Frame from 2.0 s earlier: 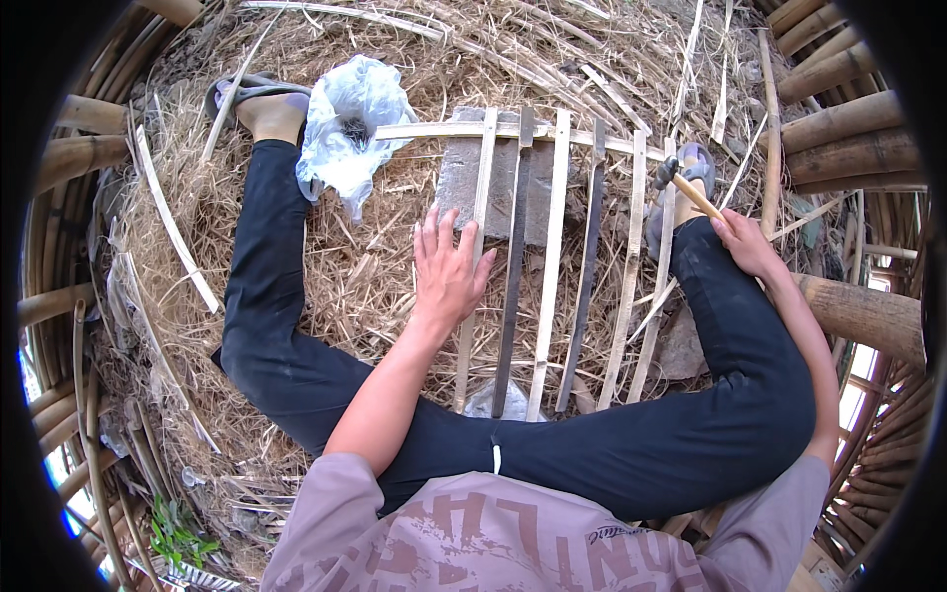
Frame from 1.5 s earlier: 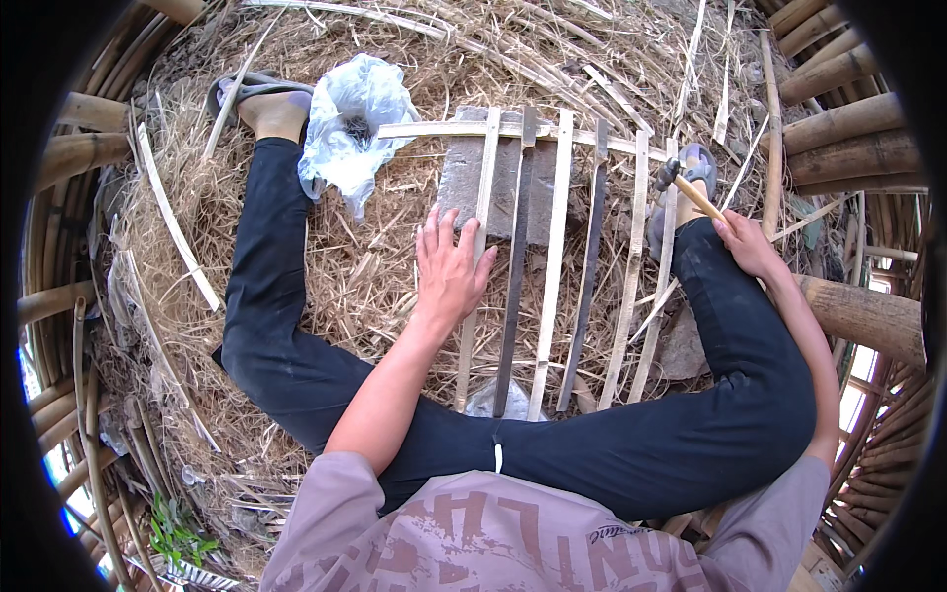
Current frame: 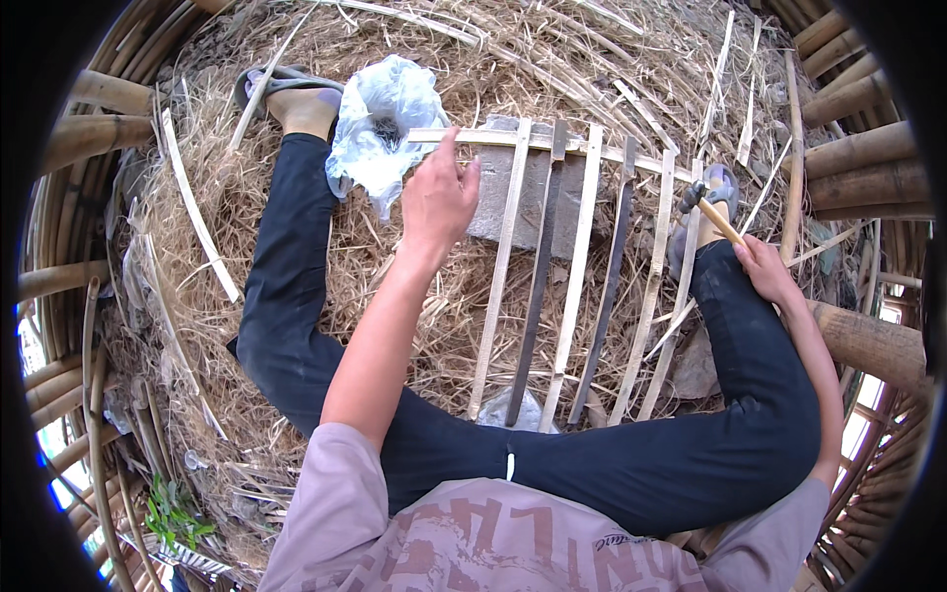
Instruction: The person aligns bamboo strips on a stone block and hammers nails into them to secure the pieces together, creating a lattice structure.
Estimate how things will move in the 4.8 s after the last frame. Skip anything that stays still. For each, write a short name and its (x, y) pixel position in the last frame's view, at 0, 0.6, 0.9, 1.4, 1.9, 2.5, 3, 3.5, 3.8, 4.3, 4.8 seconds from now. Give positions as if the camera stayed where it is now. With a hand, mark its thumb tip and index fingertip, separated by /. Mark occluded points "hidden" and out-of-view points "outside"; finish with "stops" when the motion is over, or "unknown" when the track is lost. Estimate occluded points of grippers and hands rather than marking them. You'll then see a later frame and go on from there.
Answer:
hammer with wooden handle: (716, 219) (716, 221) (715, 219) (720, 221) (716, 220) (724, 224) (727, 216) (743, 213) (742, 211) (736, 209) (745, 210)
left hand: (476, 165)/(454, 133) (437, 254)/(430, 272) (433, 253)/(425, 270) (458, 254)/(457, 249) (455, 252)/(451, 264) (204, 386)/(190, 386) (320, 499)/(330, 496) (330, 490)/(337, 494) (330, 494)/(334, 497) (325, 506)/(323, 513) (342, 510)/(337, 519)
right hand: (736, 245)/(744, 254) (736, 246)/(742, 255) (734, 244)/(742, 255) (739, 246)/(747, 255) (735, 245)/(742, 253) (740, 241)/(747, 256) (742, 236)/(746, 246) (758, 233)/(763, 242) (757, 233)/(760, 242) (753, 232)/(754, 240) (762, 234)/(764, 242)

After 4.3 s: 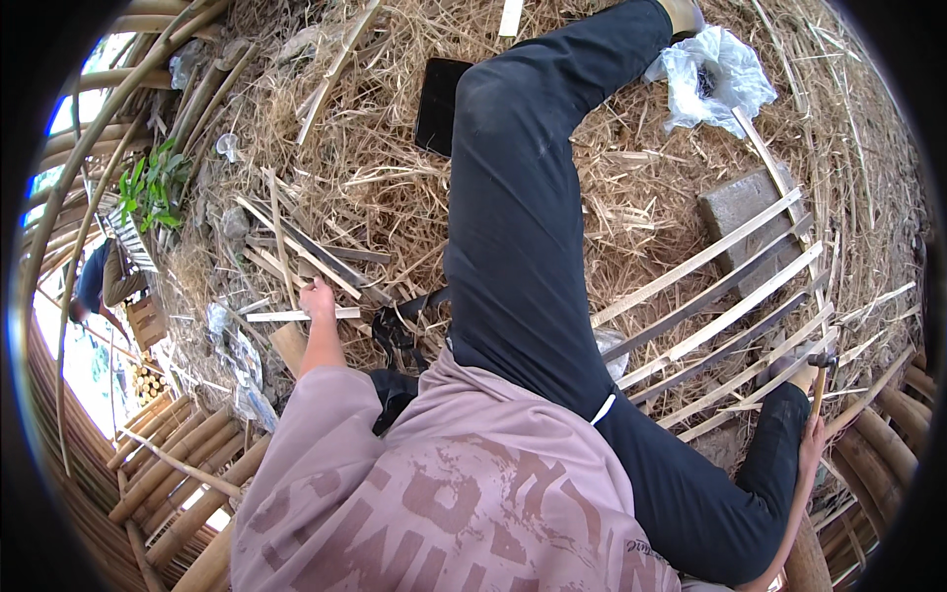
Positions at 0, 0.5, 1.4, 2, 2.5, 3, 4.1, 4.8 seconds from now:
hammer with wooden handle: (818, 391) (821, 397) hidden hidden (817, 403) (815, 409) (811, 403) (836, 369)
long pale bamboo strip: (280, 240) (280, 240) (288, 296) (237, 276) (246, 187) (451, 52) (713, 116) (685, 214)
left hand: (320, 279)/(310, 283) (328, 295)/(313, 299) (287, 290)/(284, 298) (242, 279)/(243, 277) (238, 189)/(253, 185) (410, 105)/(397, 78) (708, 46)/(725, 68) (726, 147)/(727, 136)

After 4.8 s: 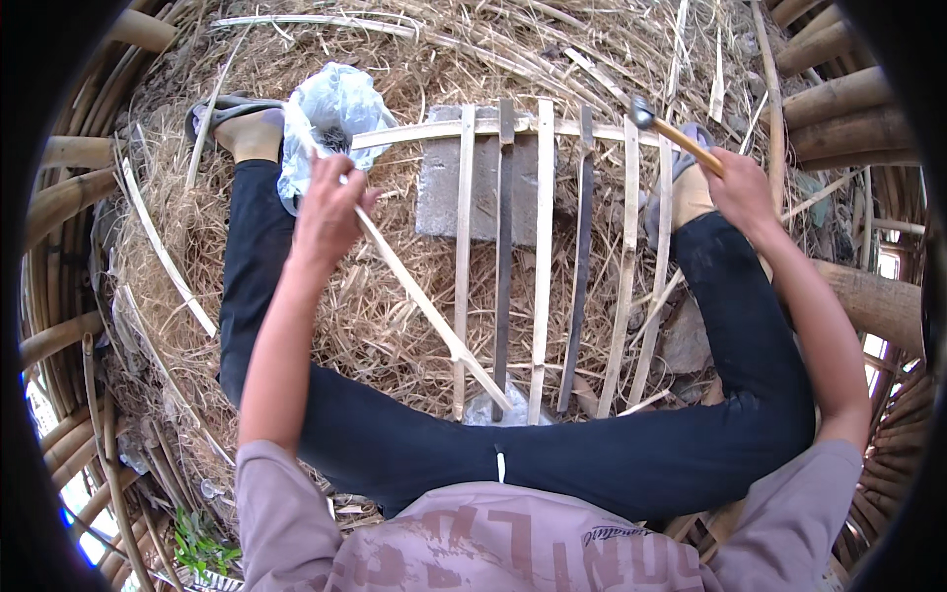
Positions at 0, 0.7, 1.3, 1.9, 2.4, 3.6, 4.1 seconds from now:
hammer with wooden handle: (695, 151) (676, 157) (436, 203) (364, 249) (402, 240) (406, 232) (398, 235)
long pale bamboo strip: (405, 281) (390, 270) (377, 268) stops
left hand: (367, 194)/(356, 190) (351, 228)/(370, 197) (422, 203)/(465, 199) (348, 211)/(360, 210) (403, 200)/(402, 213) (421, 207)/(419, 205) (419, 206)/(415, 201)
right hand: (702, 159)/(711, 168) (662, 163)/(672, 164) (430, 230)/(420, 221) (382, 257)/(403, 254) (446, 134)/(444, 97) (427, 114)/(441, 117) (424, 95)/(459, 122)

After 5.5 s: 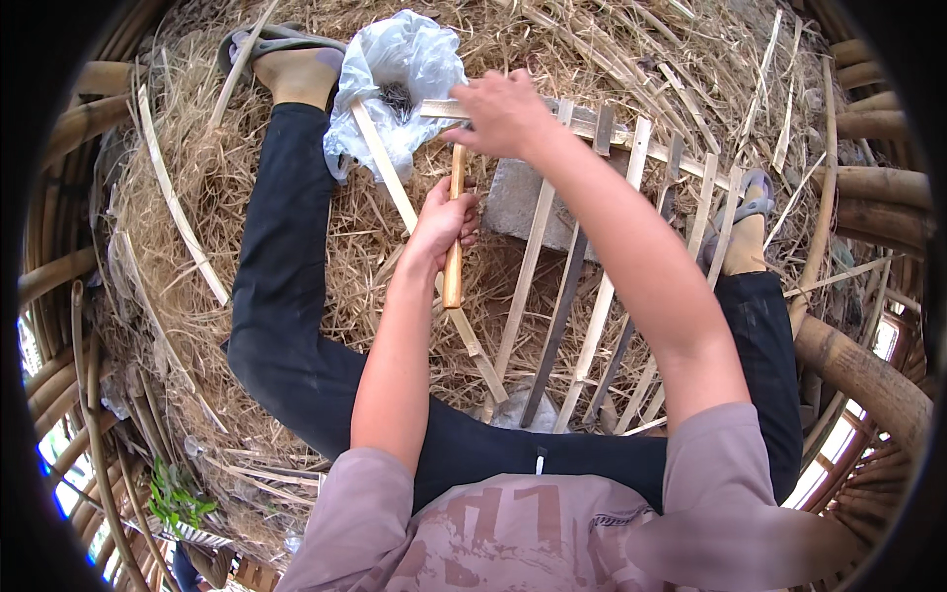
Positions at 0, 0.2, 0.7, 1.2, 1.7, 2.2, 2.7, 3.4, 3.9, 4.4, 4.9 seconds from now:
bamboo lattice frame: (618, 259) (617, 258) (619, 259) (622, 259) (619, 261) (612, 270) (614, 263) (624, 263) (636, 265) (638, 272) (643, 267)
left hand: (474, 198)/(473, 185) (476, 199)/(473, 186) (469, 199)/(469, 186) (475, 206)/(472, 192) (494, 184)/(478, 193) (464, 184)/(458, 197) (478, 191)/(474, 185) (482, 182)/(479, 175) (461, 169)/(448, 172) (498, 180)/(464, 176) (492, 180)/(458, 179)
right hand: (451, 137)/(471, 99) (432, 123)/(454, 98) (426, 123)/(440, 94) (427, 117)/(448, 90) (593, 96)/(615, 92) (622, 114)/(636, 133) (626, 119)/(639, 128) (639, 111)/(653, 130) (656, 120)/(667, 135) (664, 132)/(671, 142) (667, 119)/(667, 125)

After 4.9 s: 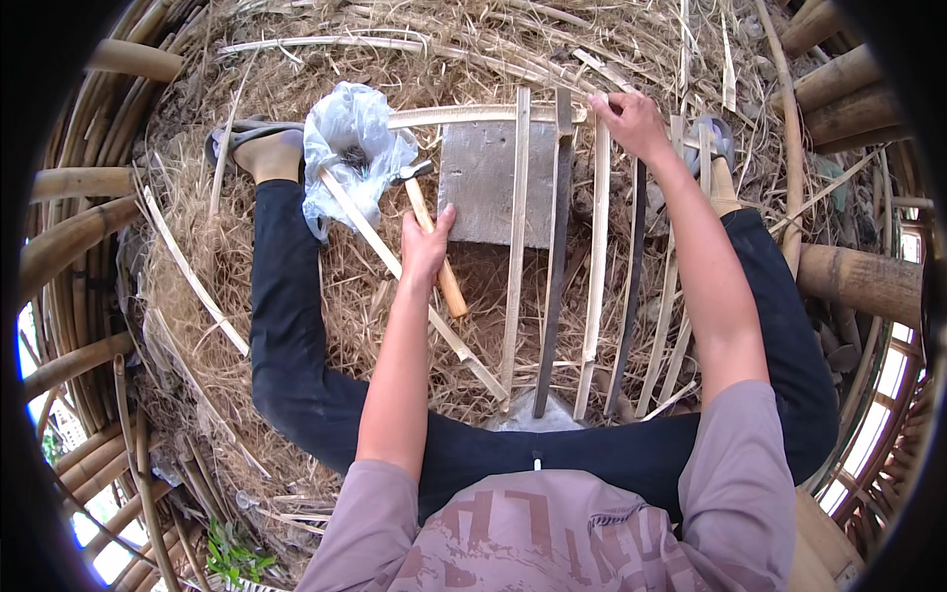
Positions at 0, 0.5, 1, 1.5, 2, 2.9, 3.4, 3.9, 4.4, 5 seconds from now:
hammer with wooden handle: (434, 241) (431, 241) (428, 247) (430, 247) (433, 245) (436, 246) (433, 247) (431, 249) (411, 225) (442, 195)
bamboo lattice frame: (604, 244) (611, 239) (617, 254) (624, 258) (632, 255) (633, 256) (635, 257) (646, 258) (649, 257) (637, 256)
left hand: (452, 207)/(427, 213) (453, 206)/(433, 217) (449, 210)/(431, 220) (451, 212)/(434, 222) (456, 213)/(435, 221) (459, 215)/(435, 222) (456, 215)/(435, 223) (447, 212)/(434, 225) (411, 183)/(407, 195) (449, 151)/(440, 166)
right hand: (588, 98)/(597, 104) (589, 85)/(606, 102) (586, 104)/(598, 107) (594, 112)/(606, 114) (601, 112)/(617, 110) (607, 114)/(628, 124) (610, 120)/(627, 119) (626, 122)/(650, 126) (628, 121)/(650, 121) (616, 116)/(642, 112)

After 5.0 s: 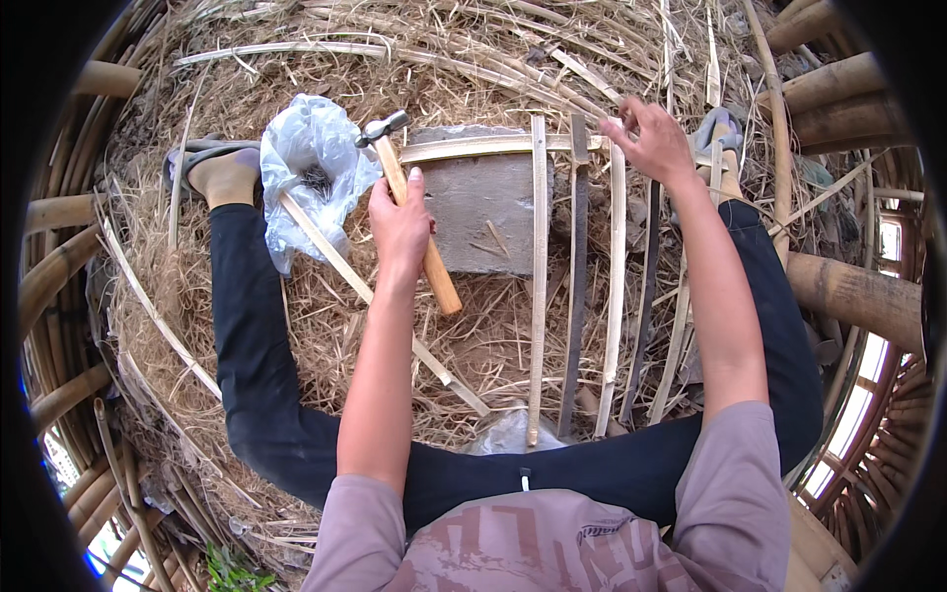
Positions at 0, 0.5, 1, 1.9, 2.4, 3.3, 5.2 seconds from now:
hammer with wooden handle: (414, 219) (353, 319) (370, 332) (379, 317) (383, 311) (367, 310) (405, 324)
long pale bamboo strip: (382, 311) (382, 311) (382, 311) (382, 311) (382, 311) (382, 311) (507, 289)
left hand: (421, 170)/(412, 187) (355, 273)/(351, 280) (367, 301)/(365, 304) (378, 285)/(372, 288) (380, 280)/(374, 284) (355, 280)/(352, 284) (387, 306)/(369, 313)
right hand: (603, 127)/(630, 122) (558, 134)/(575, 123) (486, 214)/(522, 164) (529, 230)/(515, 187) (538, 231)/(520, 188) (543, 235)/(527, 191) (500, 318)/(504, 319)

